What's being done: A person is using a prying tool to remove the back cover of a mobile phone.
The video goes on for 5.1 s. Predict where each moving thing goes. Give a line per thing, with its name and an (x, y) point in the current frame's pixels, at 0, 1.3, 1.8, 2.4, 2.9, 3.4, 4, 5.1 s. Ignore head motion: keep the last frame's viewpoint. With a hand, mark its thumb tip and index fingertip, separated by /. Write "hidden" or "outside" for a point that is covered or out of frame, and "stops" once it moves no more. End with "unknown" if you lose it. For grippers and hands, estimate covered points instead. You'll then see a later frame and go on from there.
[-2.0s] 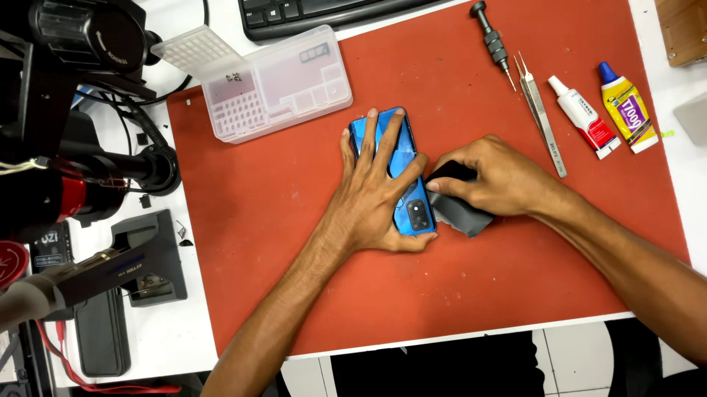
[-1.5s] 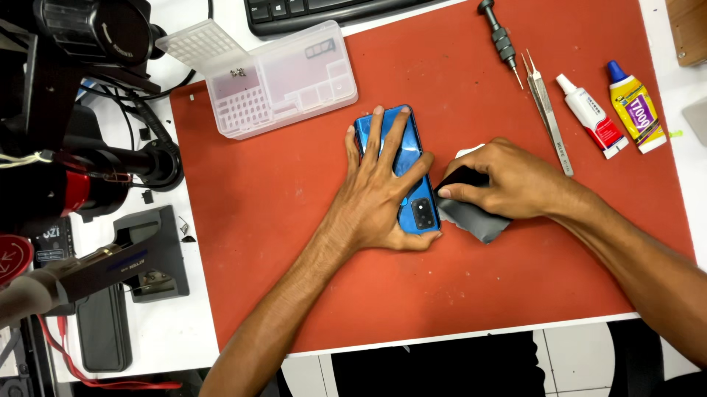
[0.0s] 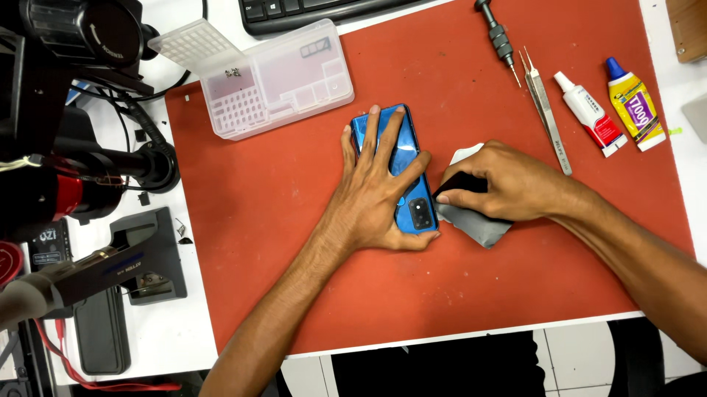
blue smartphone: (394, 171) (404, 161) (402, 167) (401, 180) (399, 186) stops
black playing card: (473, 207) (484, 182) (481, 184) (483, 179) (484, 189) (484, 187) (484, 193) (478, 196)
left hand: (438, 238)/(429, 160) (443, 232)/(439, 157) (455, 223)/(437, 161) (447, 248)/(429, 170) (451, 243)/(431, 162) (448, 242)/(428, 131) (448, 244)/(421, 127) (447, 243)/(420, 125)
right hand: (439, 200)/(438, 198) (464, 183)/(467, 164) (455, 187)/(457, 176) (457, 184)/(464, 182) (458, 189)/(473, 193) (447, 191)/(485, 191) (449, 194)/(461, 200) (441, 192)/(444, 193)

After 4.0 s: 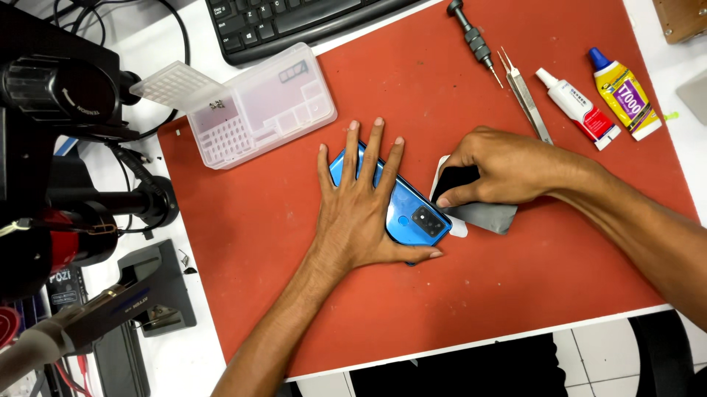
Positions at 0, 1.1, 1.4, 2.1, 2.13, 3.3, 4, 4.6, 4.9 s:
black playing card: (474, 200) (468, 203) (477, 205) (464, 204) (465, 206) (477, 189) (472, 177) (475, 181) (479, 181)
left hand: (442, 254)/(402, 140) (441, 253)/(401, 138) (442, 252)/(394, 137) (441, 254)/(395, 138) (441, 254)/(395, 138) (430, 279)/(413, 185) (434, 269)/(424, 183) (422, 263)/(407, 186) (421, 263)/(405, 187)
right hand: (438, 203)/(452, 207) (430, 202)/(434, 201) (440, 210)/(440, 209) (427, 204)/(430, 200) (429, 205)/(431, 201) (442, 201)/(440, 179) (441, 195)/(431, 172) (441, 196)/(447, 185) (437, 198)/(452, 186)

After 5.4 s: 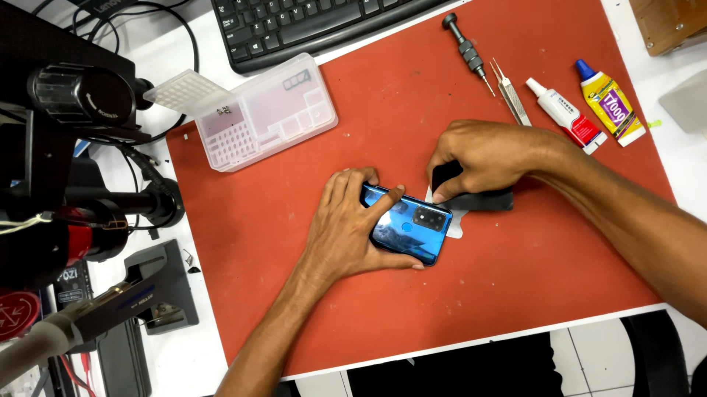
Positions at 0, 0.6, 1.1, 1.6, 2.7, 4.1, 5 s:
black playing card: (472, 187) (469, 186) (467, 189) (472, 192) (468, 197) (456, 203) (461, 204)
left hand: (418, 264)/(402, 190) (420, 264)/(401, 190) (418, 265)/(399, 193) (417, 267)/(399, 194) (418, 271)/(396, 197) (420, 270)/(385, 199) (417, 273)/(384, 201)
right hand: (430, 201)/(445, 192) (425, 200)/(444, 195) (421, 205)/(440, 201) (417, 207)/(442, 203) (422, 208)/(440, 208) (414, 203)/(412, 203) (420, 205)/(435, 209)

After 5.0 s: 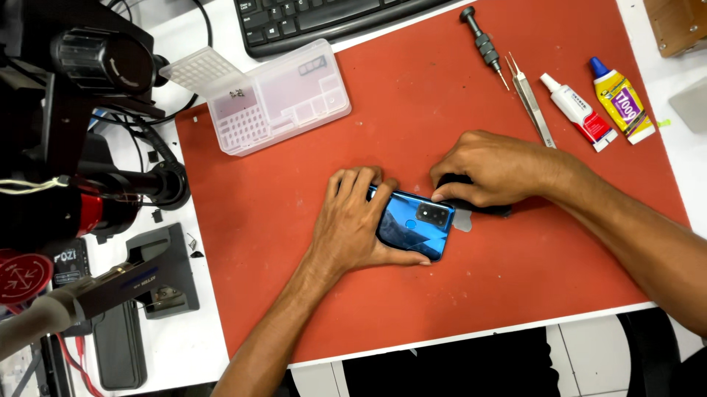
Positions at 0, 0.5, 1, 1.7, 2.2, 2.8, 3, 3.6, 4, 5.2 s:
blue smartphone: (391, 219) (390, 218) (392, 214) (390, 212) (387, 214) (391, 203) (393, 201) (392, 202) (384, 198) (384, 198)
black playing card: (473, 195) (464, 193) (477, 182) (475, 185) (480, 181) (479, 163) (473, 161) (490, 181) (485, 194) (491, 220)
left hand: (427, 263)/(396, 190) (429, 262)/(396, 188) (436, 253)/(394, 183) (438, 249)/(389, 191) (425, 251)/(392, 185) (423, 232)/(387, 174) (416, 232)/(390, 172) (422, 232)/(390, 172) (418, 228)/(392, 168) (423, 226)/(396, 161)
right hand: (432, 196)/(447, 200) (426, 193)/(431, 195) (436, 186)/(444, 186) (436, 182)/(434, 183) (441, 183)/(440, 180) (451, 162)/(446, 154) (451, 171)/(442, 154) (509, 177)/(466, 165) (474, 224)/(458, 181) (475, 253)/(466, 218)

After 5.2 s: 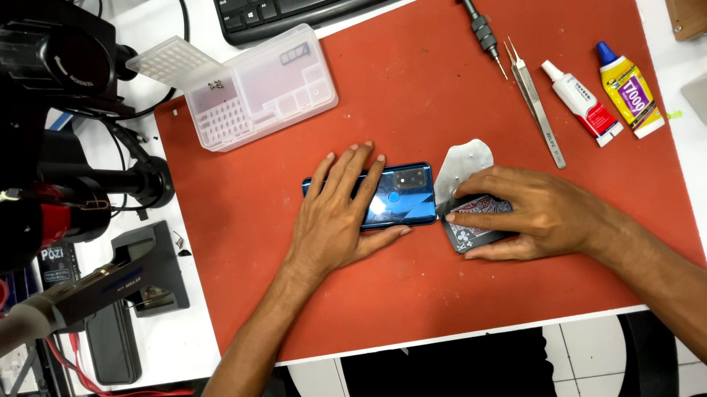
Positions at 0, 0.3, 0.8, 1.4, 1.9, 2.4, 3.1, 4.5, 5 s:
black playing card: (482, 222) (482, 225) (481, 231) (475, 222) (469, 233) (468, 238) (469, 231) (473, 225) (473, 225)
left hand: (411, 227)/(382, 158) (409, 227)/(385, 154) (410, 225)/(384, 155) (410, 224)/(378, 160) (416, 222)/(373, 183) (414, 222)/(374, 181) (414, 220)/(374, 180) (397, 224)/(376, 186) (393, 228)/(377, 188)
right hand: (465, 255)/(455, 220) (465, 261)/(454, 223) (461, 264)/(455, 226) (457, 251)/(441, 210) (456, 227)/(443, 219) (454, 235)/(442, 226) (450, 223)/(444, 219) (448, 218)/(449, 222) (446, 215)/(445, 219)

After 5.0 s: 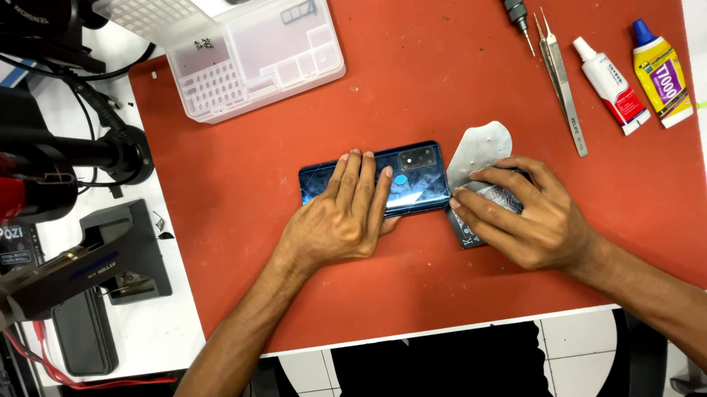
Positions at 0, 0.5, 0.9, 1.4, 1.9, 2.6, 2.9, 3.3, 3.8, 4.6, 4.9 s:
blue smartphone: (373, 182) (370, 189) (369, 187) (368, 186) (368, 184) (365, 186) (365, 186) (362, 173) (361, 144) stops
black playing card: (493, 213) (481, 217) (479, 225) (476, 220) (474, 220) (471, 222) (474, 222) (472, 201) (471, 169) stops
left hand: (402, 214)/(387, 170) (399, 212)/(388, 157) (407, 226)/(398, 147) (435, 220)/(400, 148) (428, 220)/(398, 148) (423, 219)/(398, 151) (421, 219)/(396, 151) (422, 197)/(389, 133) (415, 172)/(388, 104) stops
right hand: (463, 201)/(461, 205) (462, 275)/(449, 188) (446, 215)/(443, 206) (448, 196)/(449, 198) (450, 194)/(451, 201) (448, 192)/(450, 202) (449, 192)/(451, 201) (446, 172)/(451, 181) (441, 155)/(445, 153) (438, 147)/(442, 157) (436, 147)/(441, 156)

